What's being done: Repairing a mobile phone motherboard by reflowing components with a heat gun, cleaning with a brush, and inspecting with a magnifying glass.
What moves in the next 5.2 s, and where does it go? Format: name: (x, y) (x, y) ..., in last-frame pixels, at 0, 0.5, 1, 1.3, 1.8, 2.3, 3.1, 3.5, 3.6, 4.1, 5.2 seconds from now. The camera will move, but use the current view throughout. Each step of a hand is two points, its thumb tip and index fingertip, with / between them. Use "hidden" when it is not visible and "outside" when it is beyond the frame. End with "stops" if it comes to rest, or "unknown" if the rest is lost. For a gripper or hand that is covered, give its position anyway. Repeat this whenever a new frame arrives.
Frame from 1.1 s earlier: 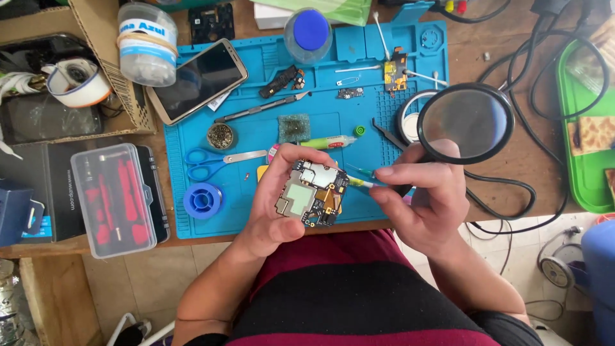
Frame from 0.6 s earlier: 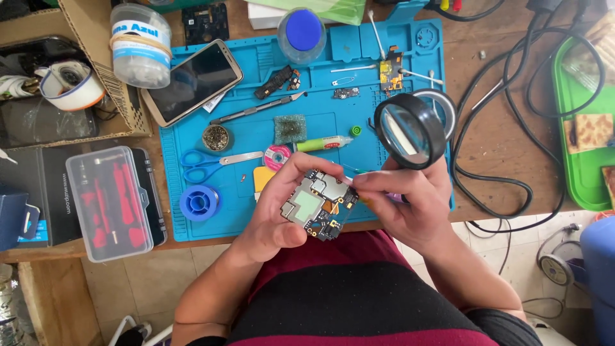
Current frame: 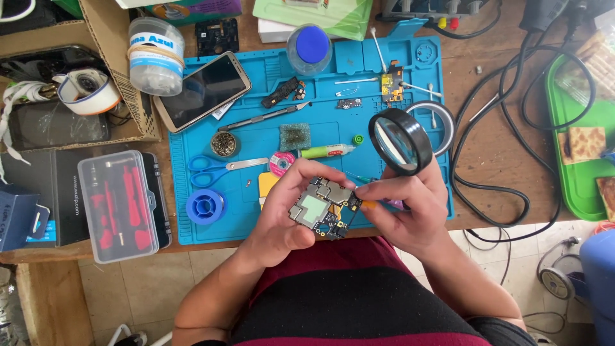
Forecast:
phone motherboard: (326, 208) (318, 201) (343, 181) (335, 187) (334, 231) (343, 243) (343, 250) (340, 250) (339, 251) (339, 255) (340, 248)
black magnifying glass: (400, 143) (354, 136) (370, 118) (367, 125) (354, 145) (359, 146) (359, 151) (354, 150) (353, 149) (351, 151) (367, 148)
left hand: (311, 248)/(341, 179) (345, 210)/(322, 158) (331, 207)/(313, 147) (315, 206)/(309, 159) (315, 267)/(312, 199) (334, 279)/(315, 221) (332, 288)/(312, 221) (333, 288)/(309, 218) (334, 289)/(309, 220) (336, 293)/(311, 231) (329, 286)/(311, 223)
right hand: (362, 201)/(360, 193) (347, 191)/(349, 189) (376, 166)/(374, 164) (368, 181)/(371, 177) (369, 224)/(372, 212) (382, 226)/(379, 217) (386, 232)/(380, 225) (380, 228)/(376, 221) (378, 227)/(375, 221) (377, 228)/(372, 223) (389, 215)/(376, 224)

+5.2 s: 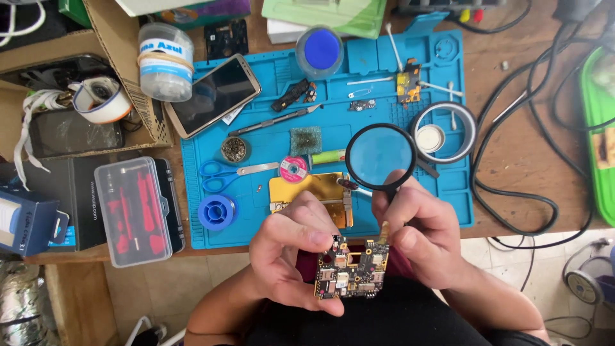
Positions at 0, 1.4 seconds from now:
phone motherboard: (352, 267) (271, 184)
black magnifying glass: (381, 159) (432, 155)
left hand: (340, 308)/(321, 241) (268, 221)/(227, 163)
right hand: (405, 233)/(390, 238) (445, 186)/(455, 188)

